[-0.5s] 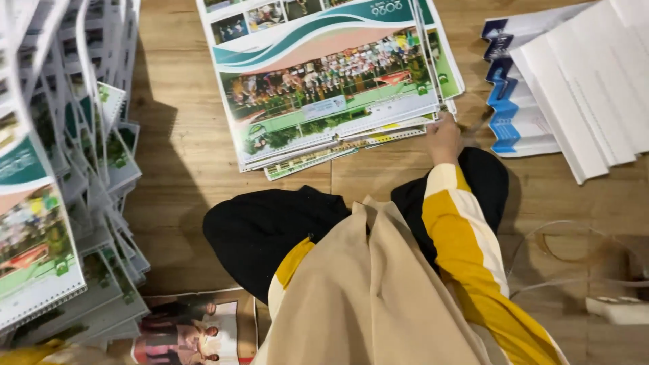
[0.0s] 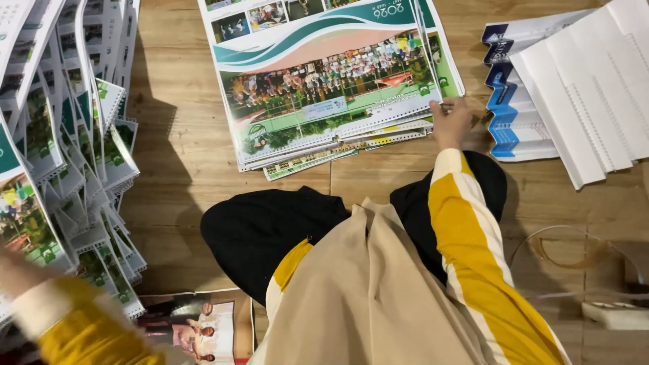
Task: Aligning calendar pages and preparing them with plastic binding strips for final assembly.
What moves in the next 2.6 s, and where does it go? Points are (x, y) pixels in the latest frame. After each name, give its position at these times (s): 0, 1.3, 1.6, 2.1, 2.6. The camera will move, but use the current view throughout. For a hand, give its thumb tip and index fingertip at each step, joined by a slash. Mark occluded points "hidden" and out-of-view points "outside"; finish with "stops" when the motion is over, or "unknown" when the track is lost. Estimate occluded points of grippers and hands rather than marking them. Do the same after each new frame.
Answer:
green and white photo calendar: (324, 77) (313, 85) stops
right hand: (435, 103)/(443, 102) (428, 130)/(426, 128) (425, 124)/(428, 123) (430, 118)/(427, 119) (424, 121)/(422, 116)

